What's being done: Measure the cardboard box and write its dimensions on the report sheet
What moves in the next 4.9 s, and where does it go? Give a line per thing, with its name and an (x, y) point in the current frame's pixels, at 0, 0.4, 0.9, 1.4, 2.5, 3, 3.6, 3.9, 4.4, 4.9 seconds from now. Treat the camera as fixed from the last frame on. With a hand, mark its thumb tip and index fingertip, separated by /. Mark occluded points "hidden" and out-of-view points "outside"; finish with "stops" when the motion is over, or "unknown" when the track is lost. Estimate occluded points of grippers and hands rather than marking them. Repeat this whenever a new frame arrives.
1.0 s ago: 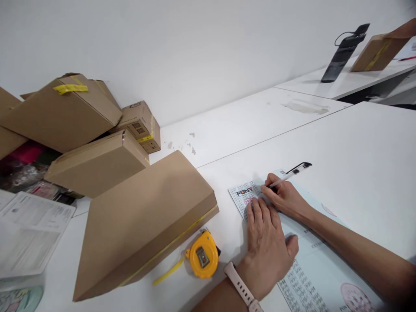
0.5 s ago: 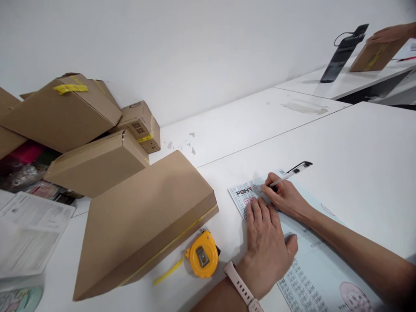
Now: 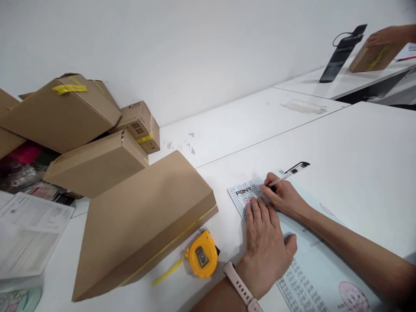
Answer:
black and white pen: (287, 175) (286, 174) (286, 174) (286, 175) (286, 175) (299, 176) (270, 210) stops
yellow tape measure: (202, 256) (202, 256) (202, 256) (202, 256) (202, 256) (202, 256) (202, 256) (207, 260) outside hidden
left hand: (296, 232)/(268, 202) (296, 232)/(268, 201) (296, 232)/(269, 202) (296, 232)/(268, 202) (297, 234)/(268, 203) (296, 232)/(269, 203) (236, 249)/(231, 231) (216, 256)/(200, 230) outside/(203, 302) outside
right hand: (261, 186)/(267, 190) (261, 187)/(268, 190) (261, 187)/(268, 190) (261, 187)/(268, 190) (262, 186)/(269, 189) (264, 179)/(268, 183) (274, 181)/(260, 169) (274, 177)/(267, 169) outside outside

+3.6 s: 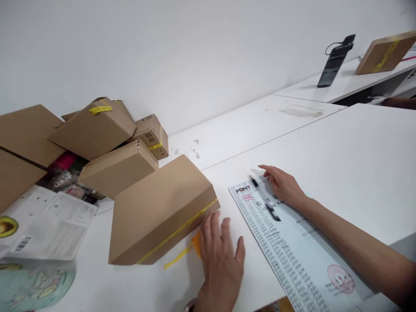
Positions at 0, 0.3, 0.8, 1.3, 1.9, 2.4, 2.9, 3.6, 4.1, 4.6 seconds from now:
yellow tape measure: (198, 244) (209, 242) outside outside (44, 271) (77, 249) (79, 248) outside outside outside
left hand: (234, 236)/(230, 221) (218, 243)/(204, 221) outside/(204, 263) outside/(168, 285) (55, 246)/(73, 235) (86, 226)/(98, 218) (91, 223)/(104, 216) outside/(191, 280) (152, 249)/(179, 242) (157, 267)/(189, 250)
right hand: (270, 179)/(258, 169) (269, 175)/(263, 168) (235, 279)/(236, 282) outside/(202, 303) (189, 164)/(198, 175) (188, 168)/(198, 179) (187, 170)/(198, 180) (150, 158)/(166, 169) (158, 162)/(158, 167) (158, 172)/(160, 173)

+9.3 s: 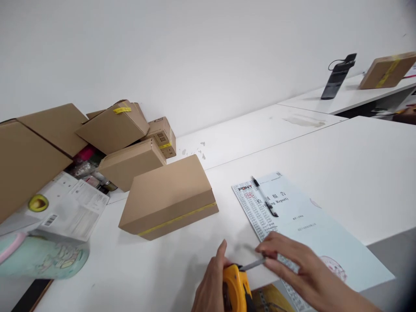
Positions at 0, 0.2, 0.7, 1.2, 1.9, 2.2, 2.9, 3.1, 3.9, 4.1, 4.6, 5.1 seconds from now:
black and white pen: (264, 197) (264, 197) (267, 190) (285, 179) (283, 175) (283, 177) (281, 174) stops
yellow tape measure: (235, 289) (240, 271) (215, 232) (210, 233) stops
left hand: (236, 301)/(220, 246) (244, 295)/(229, 232) (214, 236)/(214, 214) (290, 223)/(266, 198) (287, 218)/(264, 195) stops
right hand: (265, 261)/(256, 258) (256, 227)/(254, 235) (262, 180)/(254, 181) (266, 169)/(262, 180) (255, 178)/(262, 184) (257, 180)/(264, 185) (256, 181)/(266, 187) stops

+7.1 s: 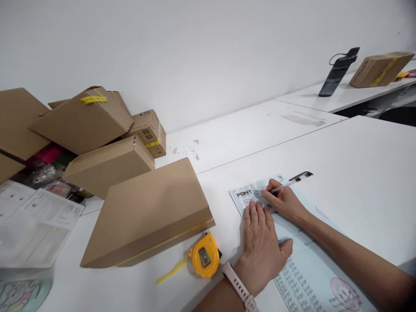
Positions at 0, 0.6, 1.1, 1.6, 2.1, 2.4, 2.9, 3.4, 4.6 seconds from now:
black and white pen: (289, 183) (288, 183) (287, 182) (288, 182) (274, 206) (259, 205) stops
yellow tape measure: (205, 256) (205, 256) (205, 256) (205, 256) (205, 256) (208, 256) (201, 294) (71, 220) (83, 218)
right hand: (260, 191)/(270, 195) (261, 190)/(270, 195) (261, 190)/(270, 194) (262, 190)/(270, 194) (270, 186)/(258, 182) (269, 182)/(262, 174) (229, 266)/(222, 288) (204, 166)/(212, 182) (186, 177)/(196, 186)

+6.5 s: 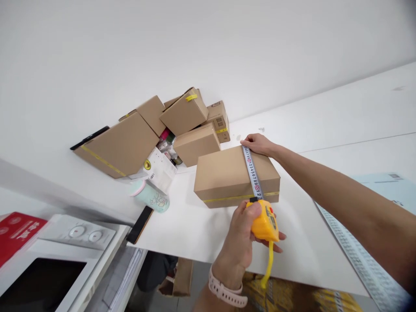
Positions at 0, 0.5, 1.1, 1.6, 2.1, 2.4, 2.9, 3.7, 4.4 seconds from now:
yellow tape measure: (264, 220) (274, 225) (198, 233) (194, 205) (264, 246) (271, 246) (275, 246) (277, 247) (267, 263)
cardboard box with yellow tape stripe: (236, 177) (236, 177) (236, 177) (245, 178) (246, 169) (245, 167) (245, 163) (245, 163) (244, 179)
left hand: (260, 204)/(265, 208) (267, 207)/(274, 210) (200, 228)/(191, 212) (190, 199)/(192, 191) (268, 256)/(258, 222) (272, 249)/(267, 224) (276, 249)/(270, 225) (280, 250)/(274, 225) (267, 255)/(261, 236)
right hand: (241, 143)/(245, 147) (241, 145)/(246, 148) (291, 154)/(280, 160) (278, 158)/(276, 144) (275, 142)/(270, 137) (274, 141)/(263, 133) (270, 138)/(252, 134) (269, 137)/(252, 133) (275, 159)/(262, 149)

